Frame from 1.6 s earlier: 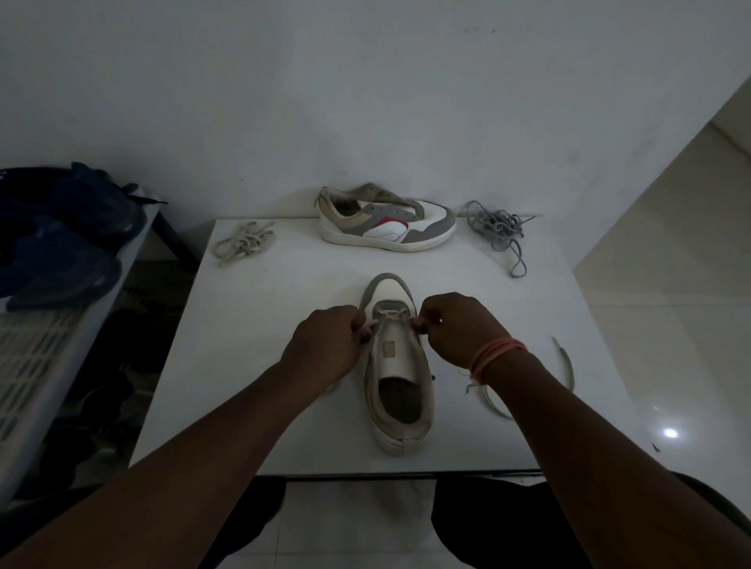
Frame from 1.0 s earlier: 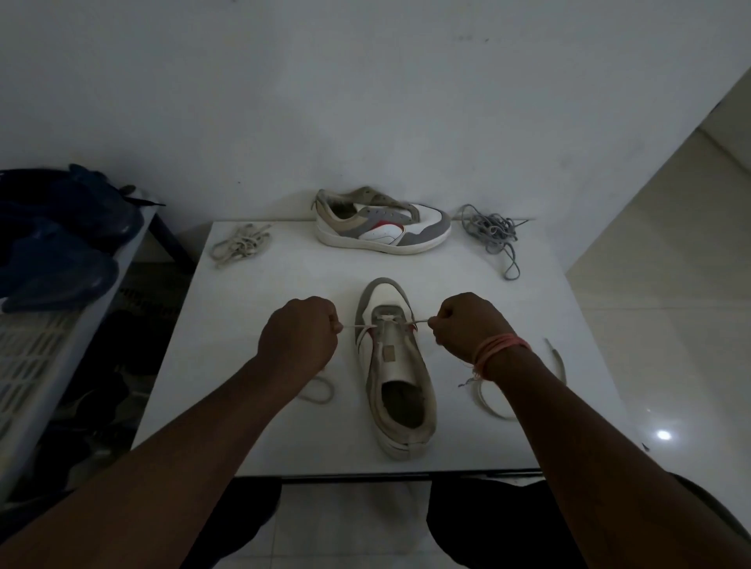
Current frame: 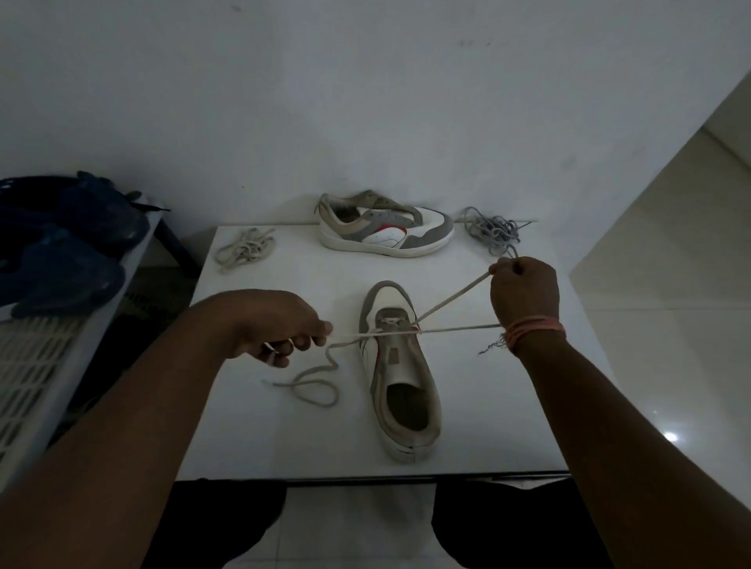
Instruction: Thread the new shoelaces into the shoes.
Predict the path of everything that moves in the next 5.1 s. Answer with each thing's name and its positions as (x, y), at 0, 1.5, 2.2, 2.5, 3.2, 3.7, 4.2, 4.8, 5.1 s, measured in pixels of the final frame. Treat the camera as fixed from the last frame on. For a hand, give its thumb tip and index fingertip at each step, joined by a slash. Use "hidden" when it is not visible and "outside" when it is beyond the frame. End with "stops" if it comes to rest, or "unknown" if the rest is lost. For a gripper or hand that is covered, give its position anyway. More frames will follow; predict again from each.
beige shoelace: (405, 330) (385, 334) (385, 329) (359, 335) (371, 336) (354, 345) (358, 357) (377, 339) (374, 349)
left hand: (332, 328)/(324, 347) (378, 343)/(381, 346) (367, 328)/(369, 331) (292, 258)/(301, 262) (373, 351)/(345, 358) (361, 272)/(358, 311) (367, 383)/(351, 415) (368, 337)/(356, 340) (379, 355)/(360, 342)
right hand: (506, 266)/(490, 274) (398, 329)/(397, 330) (393, 331)/(410, 320) (391, 332)/(419, 347) (392, 334)/(418, 350) (394, 336)/(418, 349) (399, 328)/(426, 348) stops

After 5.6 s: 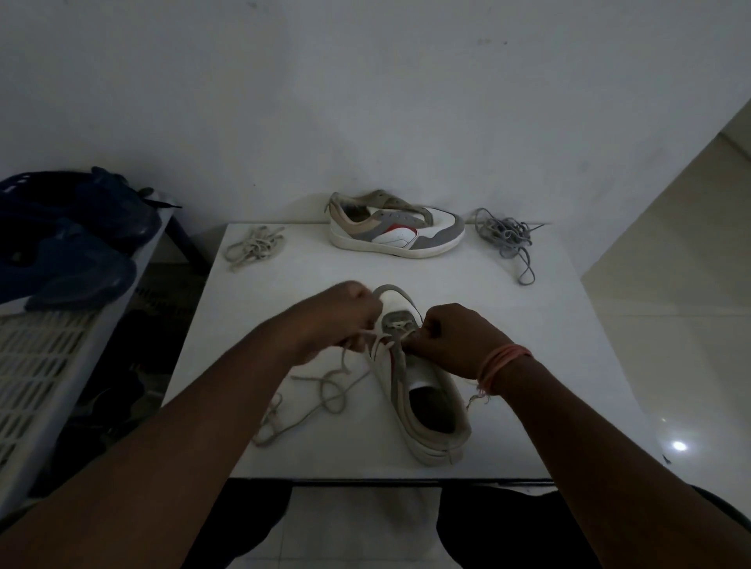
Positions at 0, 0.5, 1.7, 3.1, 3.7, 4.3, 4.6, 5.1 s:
beige shoelace: (358, 358) (374, 323) (411, 335) (419, 332) (423, 337) (416, 331) (417, 330) (424, 332)
left hand: (378, 309)/(379, 313) (310, 232)/(319, 211) (409, 322)/(405, 318) (416, 353)/(384, 352) (408, 369)/(397, 375) (409, 363)/(397, 369) (405, 363)/(393, 369) (405, 362)/(391, 370)
right hand: (403, 335)/(429, 343) (424, 261)/(412, 295) (416, 342)/(427, 336) (463, 282)/(463, 291) (488, 324)/(494, 327) (447, 338)/(441, 322) (457, 327)/(459, 331) (450, 333)/(451, 337)

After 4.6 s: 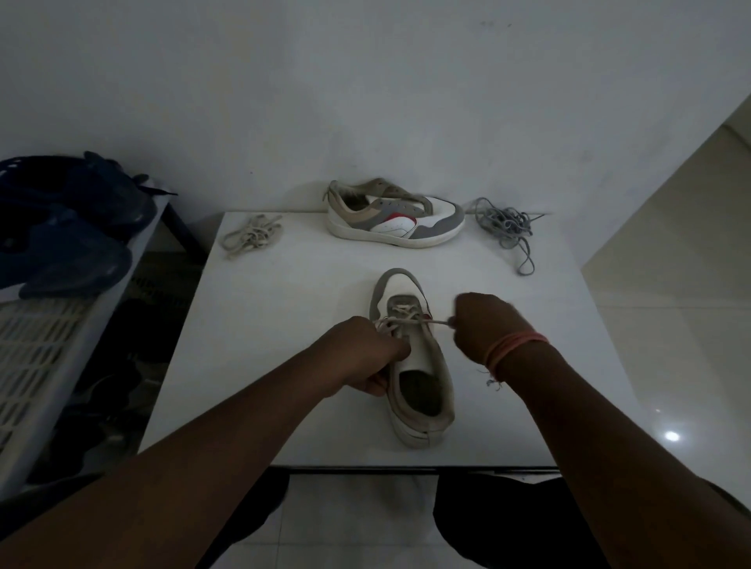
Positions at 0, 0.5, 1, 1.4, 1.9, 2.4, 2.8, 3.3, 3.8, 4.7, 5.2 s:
beige shoelace: (417, 320) (423, 323) (406, 320) (408, 319) (409, 307) (411, 309) (394, 312) (402, 314) (398, 318) (387, 326) (381, 326)
left hand: (404, 353)/(392, 359) (404, 351)/(389, 360) (394, 323)/(375, 338) (363, 318)/(356, 329) (396, 284)/(387, 296) (403, 295)/(399, 319) (377, 292)/(387, 295) (412, 331)/(399, 335) (391, 332)/(396, 332) (381, 325)/(357, 335) (375, 293)/(361, 306)
right hand: (456, 318)/(458, 322) (450, 323)/(451, 327) (424, 320)/(430, 326) (448, 317)/(451, 321) (427, 277)/(424, 305) (489, 249)/(487, 255) (433, 278)/(446, 247) (420, 310)/(416, 312) (406, 315)/(407, 322) (408, 326)/(430, 341) (407, 326)/(434, 341)

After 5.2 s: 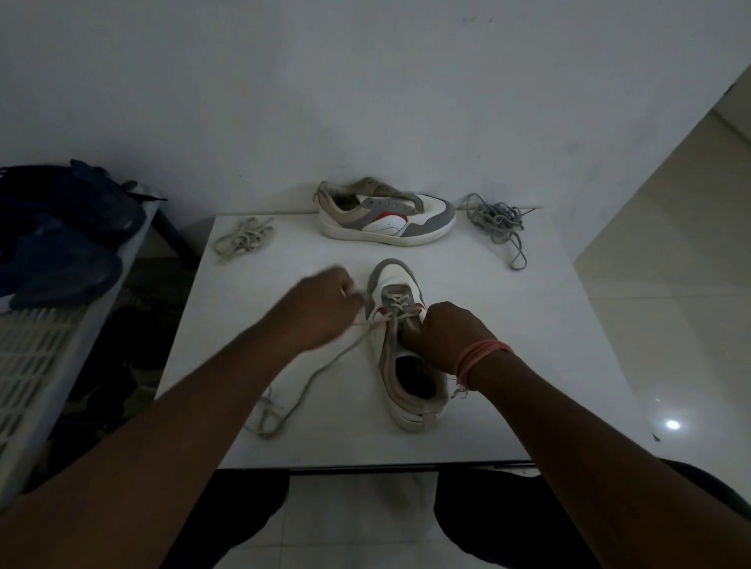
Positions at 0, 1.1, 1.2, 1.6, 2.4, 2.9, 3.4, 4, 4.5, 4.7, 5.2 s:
beige shoelace: (373, 325) (379, 320) (381, 321) (362, 336) (377, 314) (379, 317) (395, 311) (402, 312) (398, 313) (403, 321) (411, 321)
left hand: (366, 292)/(353, 305) (369, 332)/(355, 322) (367, 331)/(359, 330) (368, 268)/(396, 273) (295, 269)/(299, 264) (356, 284)/(365, 290) (388, 305)/(395, 298) (410, 313)/(399, 327) (402, 316)/(398, 320) (401, 318)/(391, 319) (402, 336)/(370, 337)
right hand: (400, 324)/(428, 338) (396, 316)/(418, 327) (397, 317)/(417, 325) (387, 300)/(381, 323) (474, 317)/(458, 310) (433, 303)/(426, 302) (414, 309)/(424, 302) (425, 329)/(413, 324) (420, 322)/(410, 324) (418, 323)/(409, 324) (505, 328)/(512, 313)

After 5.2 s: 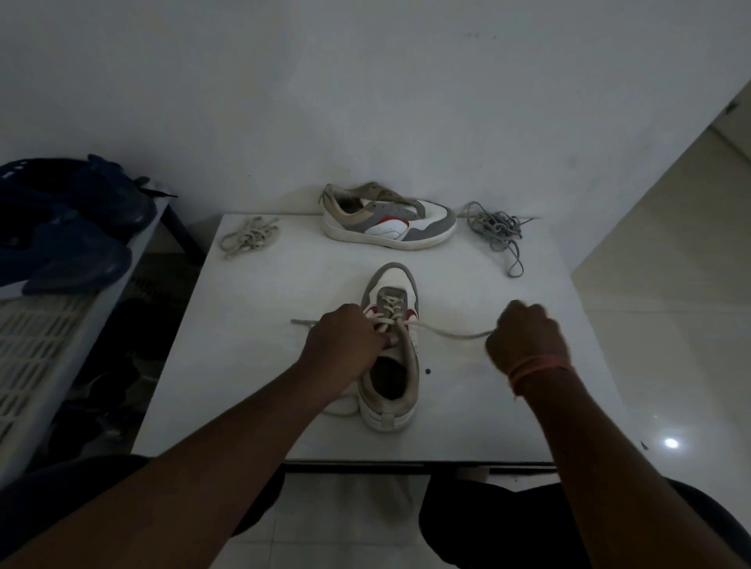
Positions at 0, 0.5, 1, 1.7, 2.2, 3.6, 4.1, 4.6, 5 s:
beige shoelace: (408, 323) (406, 323) (409, 324) (394, 316) (393, 316) (400, 309) (423, 314) (402, 324) (387, 308)
left hand: (398, 336)/(367, 335) (396, 341)/(368, 333) (396, 338)/(369, 332) (394, 337)/(369, 330) (392, 337)/(368, 331) (390, 296)/(381, 308) (419, 312)/(425, 329) (318, 318)/(306, 324) (382, 302)/(380, 295)
right hand: (499, 332)/(506, 318) (471, 316)/(476, 325) (482, 349)/(487, 338) (410, 322)/(408, 321) (413, 322)/(412, 320) (422, 281)/(419, 311) (484, 252)/(477, 255) (510, 289)/(492, 305) (400, 310)/(389, 288)

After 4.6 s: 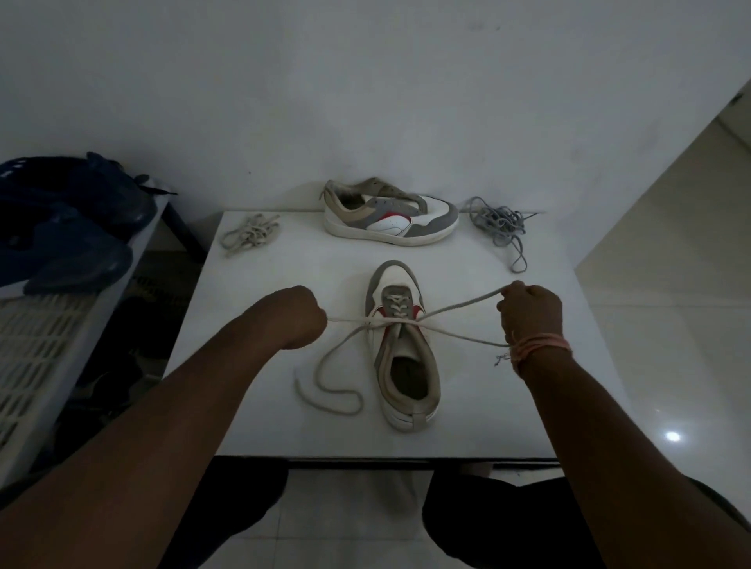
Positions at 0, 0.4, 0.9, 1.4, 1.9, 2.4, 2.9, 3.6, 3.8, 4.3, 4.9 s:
beige shoelace: (405, 321) (390, 306) (396, 323) (392, 320) (395, 315) (391, 320) (392, 315) (368, 324) (380, 330) (389, 329) (366, 329)
left hand: (321, 316)/(309, 321) (384, 300)/(383, 293) (395, 329)/(393, 333) (390, 330)/(388, 330) (389, 326)/(397, 325) (377, 333)/(391, 327) (381, 324)/(392, 324) (299, 227)/(309, 241) (388, 346)/(374, 361) (384, 331)/(370, 347) (373, 290)/(362, 314)
right hand: (513, 285)/(495, 302) (403, 307)/(392, 285) (411, 324)/(412, 324) (398, 329)/(398, 331) (396, 325)/(404, 332) (395, 330)/(391, 327) (400, 319)/(402, 324) (410, 328)/(431, 343) stops

